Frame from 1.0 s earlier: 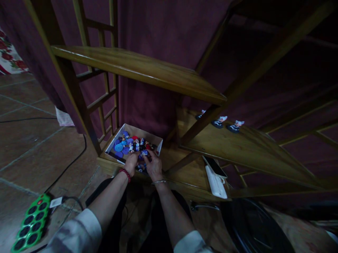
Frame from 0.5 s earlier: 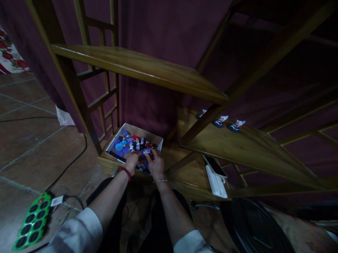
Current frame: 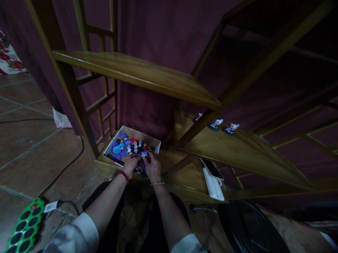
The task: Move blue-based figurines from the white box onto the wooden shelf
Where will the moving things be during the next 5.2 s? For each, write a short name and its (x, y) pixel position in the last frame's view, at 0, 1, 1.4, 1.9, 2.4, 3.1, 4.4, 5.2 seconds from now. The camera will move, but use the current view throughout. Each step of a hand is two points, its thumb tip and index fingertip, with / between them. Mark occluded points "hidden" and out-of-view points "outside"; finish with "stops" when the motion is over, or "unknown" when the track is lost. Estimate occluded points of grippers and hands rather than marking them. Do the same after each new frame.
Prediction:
purple figurine with blue base: (144, 154) (143, 154) (145, 153) (146, 156) (143, 157) (145, 158) (170, 189) (215, 201)
left hand: (143, 156)/(141, 156) (143, 155)/(141, 158) (143, 155)/(142, 156) (143, 160)/(142, 157) (140, 159)/(139, 159) (142, 160)/(143, 160) (169, 196)/(167, 192) (228, 222)/(220, 213)

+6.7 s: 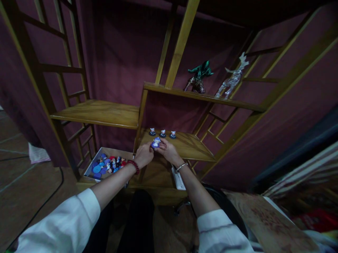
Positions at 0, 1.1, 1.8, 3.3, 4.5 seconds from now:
purple figurine with blue base: (156, 143) (154, 138) stops
right hand: (154, 150)/(156, 140) (152, 143)/(153, 133) (152, 142)/(153, 132) (153, 141)/(153, 134) (154, 138)/(153, 134)

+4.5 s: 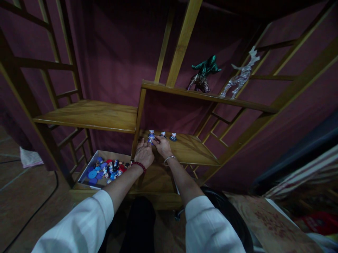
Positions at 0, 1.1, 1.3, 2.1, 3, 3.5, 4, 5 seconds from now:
left hand: (149, 151)/(151, 142) (150, 150)/(151, 144) (150, 150)/(151, 144) (150, 151)/(151, 143) (150, 150)/(151, 142) (149, 153)/(154, 144) (147, 168)/(155, 161) (113, 190)/(118, 186)
right hand: (153, 141)/(152, 136) (153, 141)/(152, 139) (153, 141)/(152, 139) (152, 141)/(152, 141) (152, 141)/(153, 137) (158, 144)/(159, 140) (156, 156)/(154, 153) (121, 186)/(115, 183)

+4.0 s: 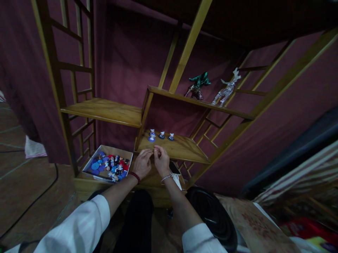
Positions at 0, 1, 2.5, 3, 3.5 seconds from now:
left hand: (148, 159)/(156, 153) (116, 179)/(120, 175) (113, 170)/(116, 169) (112, 176)/(112, 179) (114, 175)/(118, 173)
right hand: (157, 150)/(155, 147) (123, 175)/(118, 173) (119, 170)/(115, 167) (123, 171)/(118, 170) (118, 174)/(117, 172)

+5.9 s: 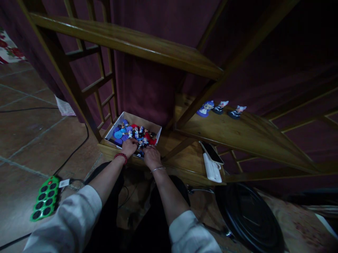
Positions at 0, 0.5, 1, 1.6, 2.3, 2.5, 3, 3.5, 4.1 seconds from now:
right hand: (145, 152)/(142, 154) (143, 152)/(140, 148) (142, 150)/(140, 147) (144, 146)/(143, 143) (145, 146)/(146, 144) (146, 146)/(147, 143) (144, 146)/(145, 144) (145, 145)/(144, 145) (142, 144)/(145, 142)

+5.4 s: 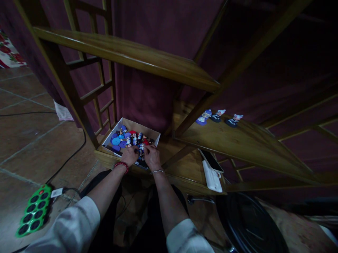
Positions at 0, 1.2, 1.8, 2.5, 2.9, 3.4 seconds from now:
left hand: (137, 152)/(138, 150) (142, 147)/(143, 148) (141, 148)/(142, 150) (140, 150)/(142, 147) (138, 151)/(140, 148) (137, 151)/(138, 149)

